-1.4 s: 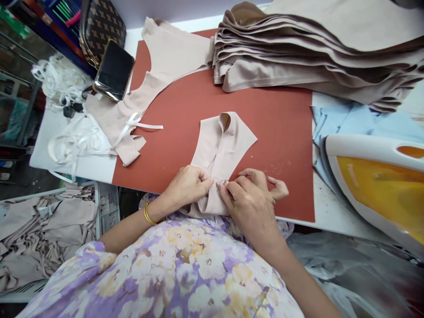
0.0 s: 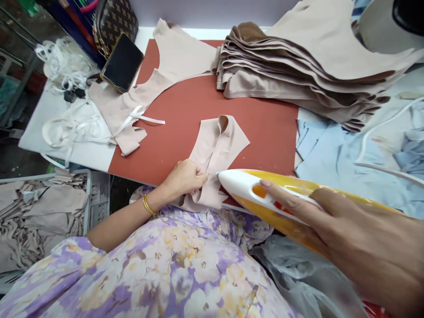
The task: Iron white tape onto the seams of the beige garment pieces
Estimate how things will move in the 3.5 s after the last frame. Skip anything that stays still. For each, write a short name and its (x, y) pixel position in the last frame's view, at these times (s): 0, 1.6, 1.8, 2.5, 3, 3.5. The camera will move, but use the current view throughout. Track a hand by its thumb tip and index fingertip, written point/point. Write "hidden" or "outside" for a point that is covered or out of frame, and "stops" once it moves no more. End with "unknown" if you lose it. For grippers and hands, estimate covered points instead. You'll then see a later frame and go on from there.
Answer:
yellow and white iron: (295, 209) (279, 195) (269, 196) (272, 199) (275, 202) (275, 202)
beige underwear piece: (217, 155) (220, 145) (213, 152) (211, 158) (211, 153) (202, 155)
left hand: (207, 176)/(198, 186) (214, 178)/(211, 174) (185, 193)/(185, 183) (177, 193)/(179, 196) (185, 196)/(186, 198) (171, 174)/(169, 176)
right hand: (320, 218)/(265, 185) (282, 196)/(230, 173) (284, 198)/(233, 172) unknown

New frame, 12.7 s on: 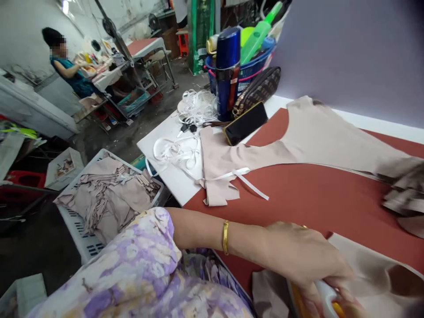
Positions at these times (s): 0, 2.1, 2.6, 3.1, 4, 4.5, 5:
yellow and white iron: (323, 302) outside outside hidden hidden hidden hidden
beige underwear piece: (361, 274) (361, 274) (361, 274) (361, 274) (361, 274) (361, 274) (333, 303)
left hand: (329, 307)/(320, 282) (318, 297)/(312, 265) (320, 305)/(315, 271) (317, 288)/(327, 270) (331, 286)/(320, 273) (329, 274)/(335, 268) (294, 275)/(308, 277)

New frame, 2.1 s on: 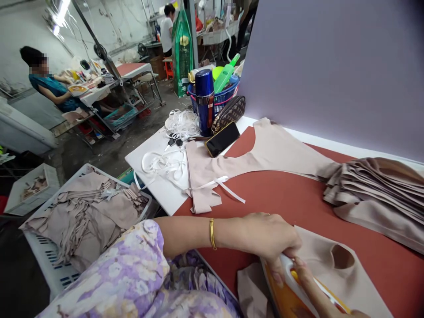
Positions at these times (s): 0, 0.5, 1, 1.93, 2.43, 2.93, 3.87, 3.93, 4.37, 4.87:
yellow and white iron: (299, 290) outside outside hidden hidden hidden hidden hidden hidden hidden
beige underwear piece: (328, 269) (328, 269) (328, 269) (328, 269) (328, 269) (303, 292) outside outside outside outside
left hand: (285, 282)/(278, 254) (287, 289)/(282, 260) (284, 275)/(290, 257) (293, 270)/(284, 260) (290, 260)/(294, 254) (270, 270)/(281, 269) (282, 222)/(271, 209) (279, 213)/(267, 200) (397, 140)/(380, 130) (351, 163)/(367, 146)

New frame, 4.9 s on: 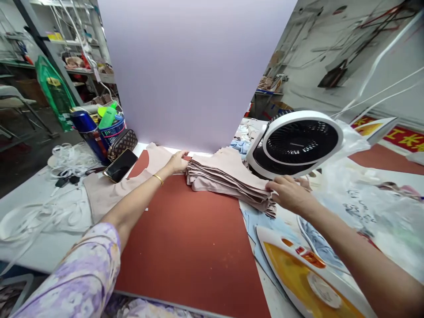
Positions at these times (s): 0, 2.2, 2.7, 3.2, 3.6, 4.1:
beige underwear piece: (156, 161) (117, 200) (155, 223) (178, 238) (183, 238) (188, 236)
left hand: (188, 163)/(190, 154) (117, 198)/(125, 202) (153, 278)/(147, 288) outside/(183, 312) (158, 198)/(159, 189) (176, 205)/(176, 207)
right hand: (274, 191)/(268, 189) (161, 210)/(152, 219) (178, 184)/(177, 189) (221, 220)/(225, 224) (223, 219)/(225, 220) (220, 224)/(216, 220)

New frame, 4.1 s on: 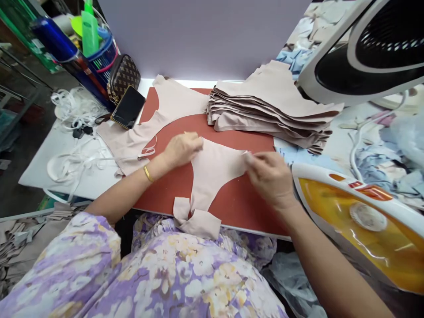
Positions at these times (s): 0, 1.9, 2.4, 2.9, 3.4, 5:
beige underwear piece: (211, 175) (202, 182) (202, 187) (204, 189) (209, 186) (214, 178)
white tape strip: (142, 155) (140, 185) (130, 189) (121, 181) (130, 172) (157, 179)
left hand: (195, 147)/(196, 149) (206, 196)/(198, 196) (205, 205)/(203, 200) (199, 185)/(196, 185) (212, 179)/(210, 178) (217, 193)/(216, 198)

